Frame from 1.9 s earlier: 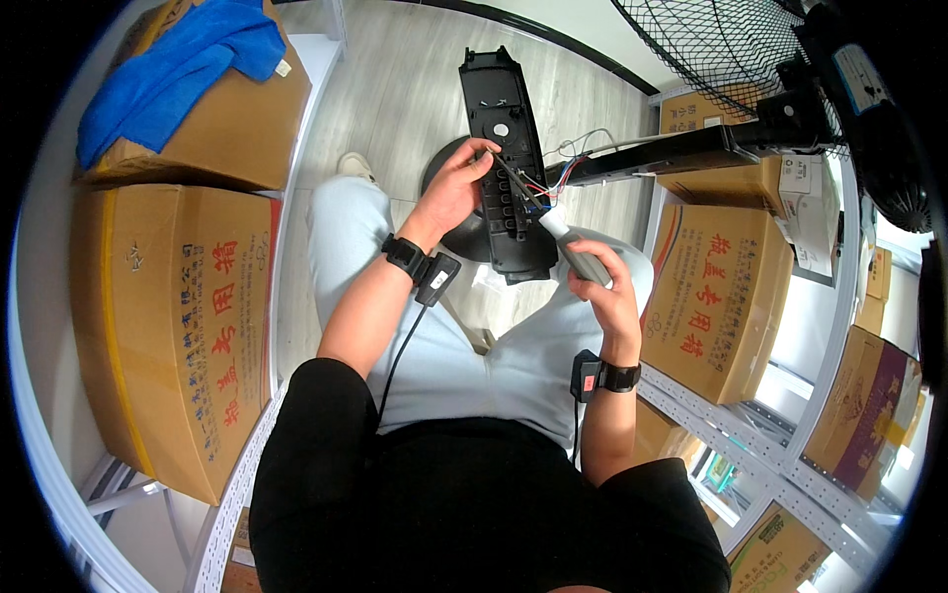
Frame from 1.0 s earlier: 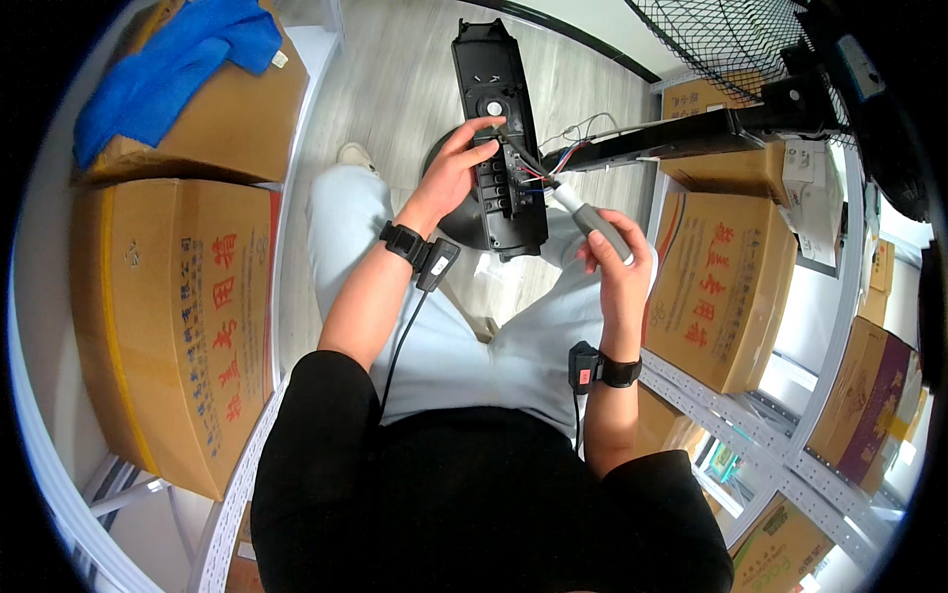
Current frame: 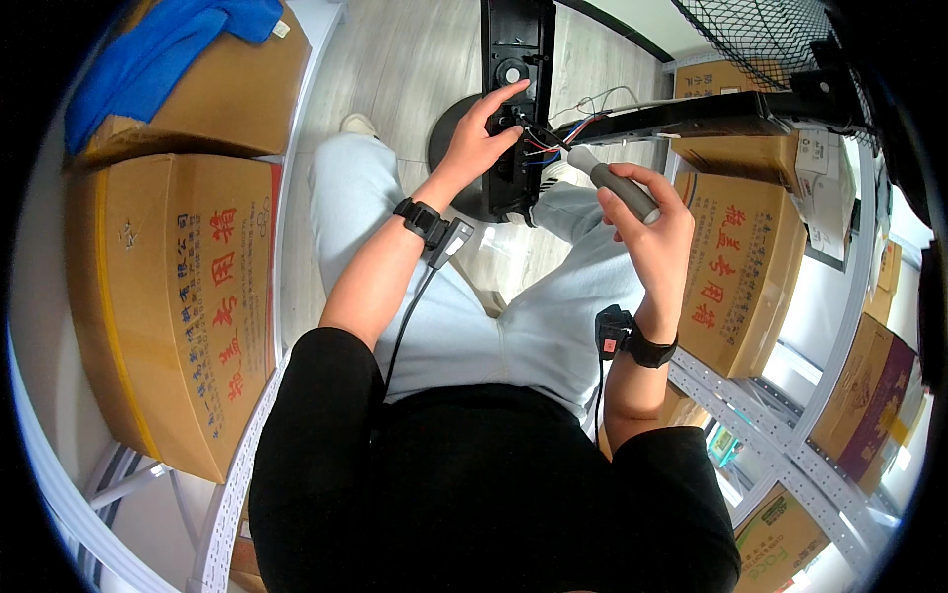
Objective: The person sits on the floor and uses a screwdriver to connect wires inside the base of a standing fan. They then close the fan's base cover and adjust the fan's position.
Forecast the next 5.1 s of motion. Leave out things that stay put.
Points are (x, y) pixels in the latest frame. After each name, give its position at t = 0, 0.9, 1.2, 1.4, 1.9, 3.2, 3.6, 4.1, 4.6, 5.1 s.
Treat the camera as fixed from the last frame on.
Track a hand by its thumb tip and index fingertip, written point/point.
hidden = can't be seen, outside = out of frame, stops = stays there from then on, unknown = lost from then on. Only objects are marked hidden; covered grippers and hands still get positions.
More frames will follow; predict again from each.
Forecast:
gray-handled screwdriver: (591, 166) (591, 163) (591, 163) (590, 162) (589, 158) (587, 135) (586, 133) (579, 137) (580, 125) (584, 129)
right hand: (605, 194)/(614, 173) (607, 189)/(615, 170) (607, 190)/(615, 168) (605, 186)/(615, 168) (609, 172)/(630, 149) (612, 153)/(627, 141) (609, 152)/(632, 127) (606, 150)/(623, 133) (620, 145)/(642, 135) (617, 143)/(648, 134)

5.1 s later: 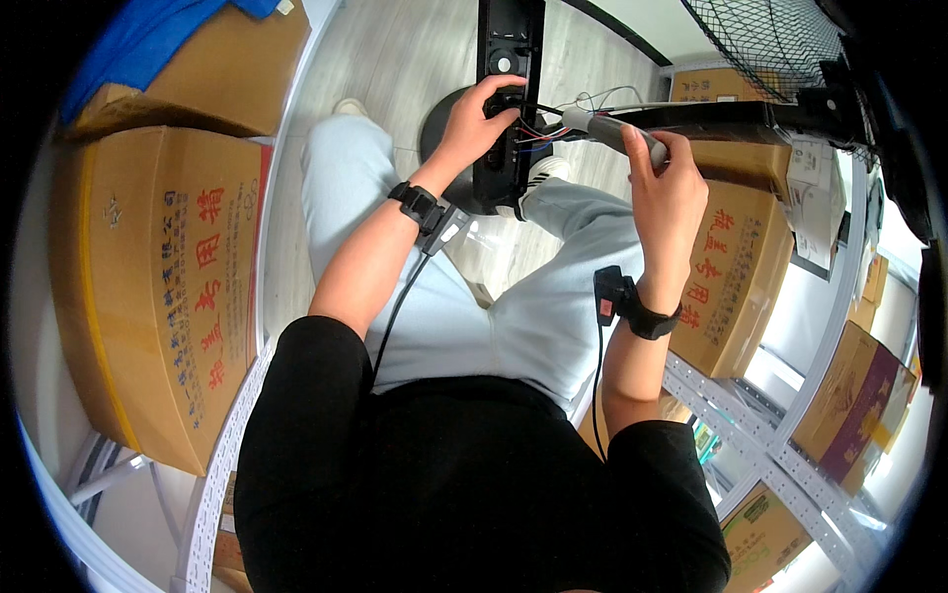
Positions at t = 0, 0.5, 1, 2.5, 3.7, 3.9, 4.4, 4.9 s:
right hand: (621, 140)/(651, 133) (622, 142)/(639, 129) (615, 139)/(638, 123) (606, 138)/(636, 122) (633, 152)/(659, 137) (623, 152)/(649, 138) (624, 150)/(653, 139) (635, 154)/(657, 145)

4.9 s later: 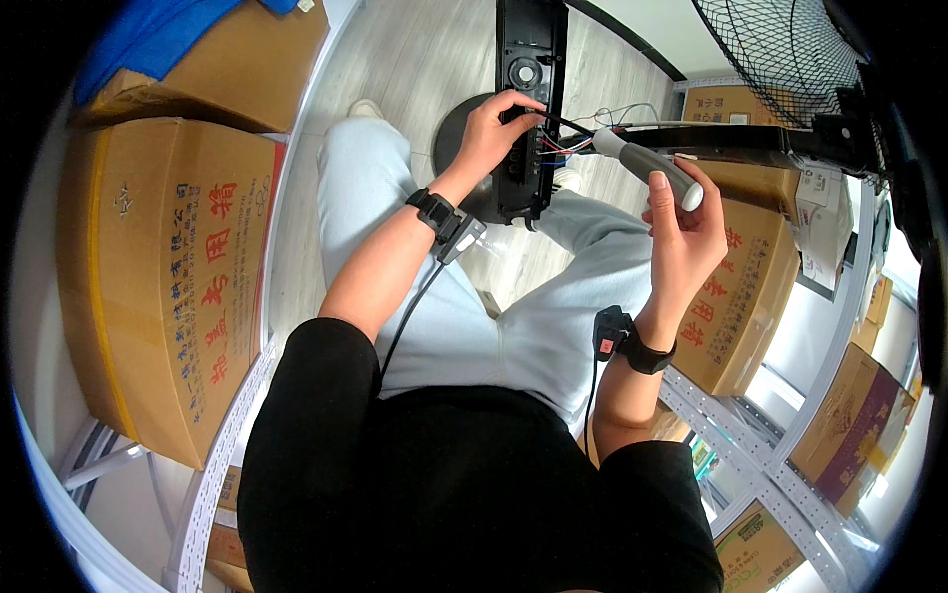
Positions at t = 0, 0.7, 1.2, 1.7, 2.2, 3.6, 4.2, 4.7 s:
gray-handled screwdriver: (618, 148) (623, 152) (622, 153) (624, 156) (615, 157) (599, 200) stops
black fan switch panel cover: (526, 107) (531, 106) (528, 107) (525, 108) (524, 108) (512, 103) stops
left hand: (537, 118)/(540, 109) (539, 121)/(547, 112) (535, 119)/(544, 105) (532, 117)/(540, 109) (532, 119)/(535, 111) (523, 112)/(524, 95) (520, 111)/(521, 88) (519, 111)/(519, 84)
right hand: (652, 175)/(674, 166) (664, 178)/(679, 166) (657, 184)/(678, 170) (655, 191)/(678, 176) (646, 190)/(672, 176) (624, 217)/(648, 205) (614, 218)/(646, 212) (613, 219)/(644, 201)

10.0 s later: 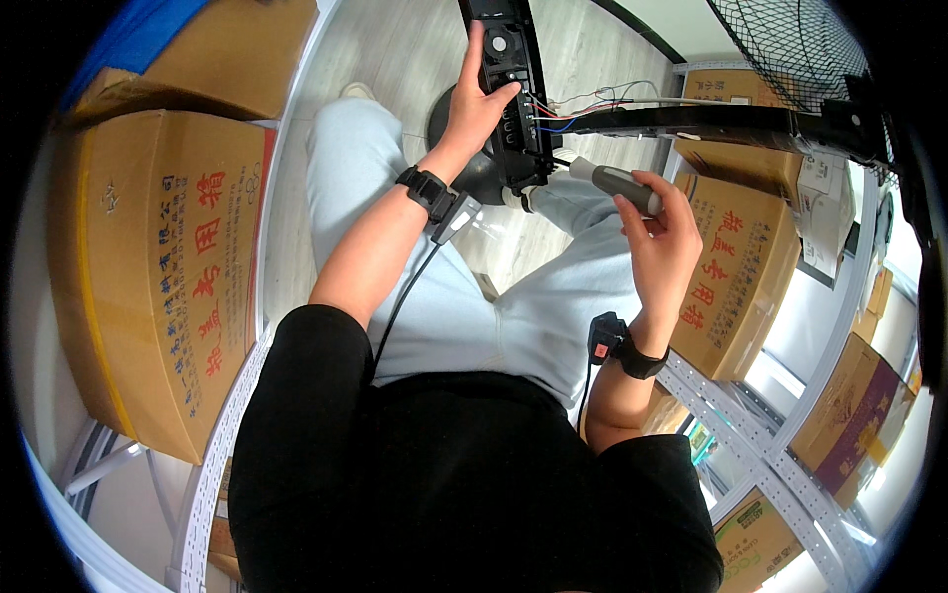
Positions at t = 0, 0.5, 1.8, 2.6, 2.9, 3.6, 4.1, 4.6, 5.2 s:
gray-handled screwdriver: (591, 173) (597, 176) (594, 174) (596, 173) (594, 174) (591, 174) (616, 179) (612, 128) (606, 125)
left hand: (518, 86)/(484, 28) (508, 65)/(510, 58) (526, 93)/(508, 58) unknown
right hand: (621, 201)/(636, 177) (625, 203)/(643, 179) (621, 200)/(642, 181) (617, 194)/(645, 180) (620, 199)/(643, 183) (614, 202)/(644, 182) (641, 201)/(671, 190) (637, 164)/(669, 150) (628, 164)/(660, 145)

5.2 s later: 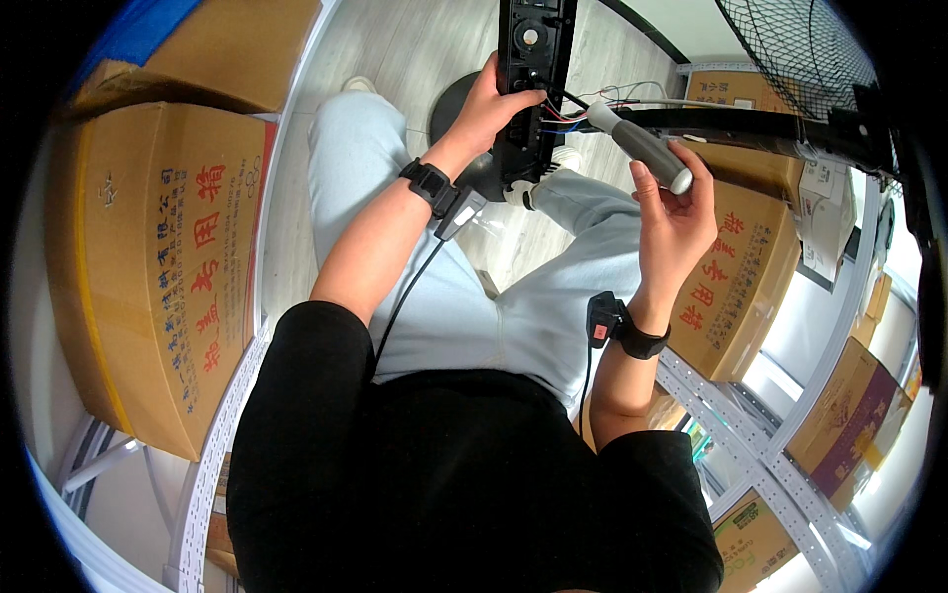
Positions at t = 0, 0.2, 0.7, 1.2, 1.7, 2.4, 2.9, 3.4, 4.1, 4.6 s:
gray-handled screwdriver: (612, 125) (616, 127) (607, 127) (612, 124) (613, 131) (609, 122) (666, 148) (595, 53) (565, 78) (634, 25)
black fan switch panel cover: (530, 71) (533, 73) (532, 74) (532, 76) (534, 76) (530, 77) (505, 76) (510, 78) (510, 78) (495, 80)
thin loose fan wire: (644, 83) (644, 83) (644, 83) (644, 83) (644, 83) (644, 83) (644, 83) (644, 83) (648, 91) (593, 22)
left hand: (546, 97)/(530, 61) (547, 99)/(533, 62) (546, 100)/(532, 62) (546, 100)/(533, 64) (546, 103)/(534, 63) (543, 101)/(529, 63) (523, 88)/(504, 59) (526, 92)/(507, 61) (525, 95)/(509, 68) (511, 80)/(493, 65)
right hand: (633, 164)/(666, 146) (637, 162)/(669, 144) (626, 170)/(658, 144) (632, 164)/(666, 141) (630, 158)/(665, 153) (631, 158)/(659, 148) (715, 177)/(739, 169) (571, 64)/(592, 48) (568, 87)/(575, 83) (608, 33)/(619, 41)

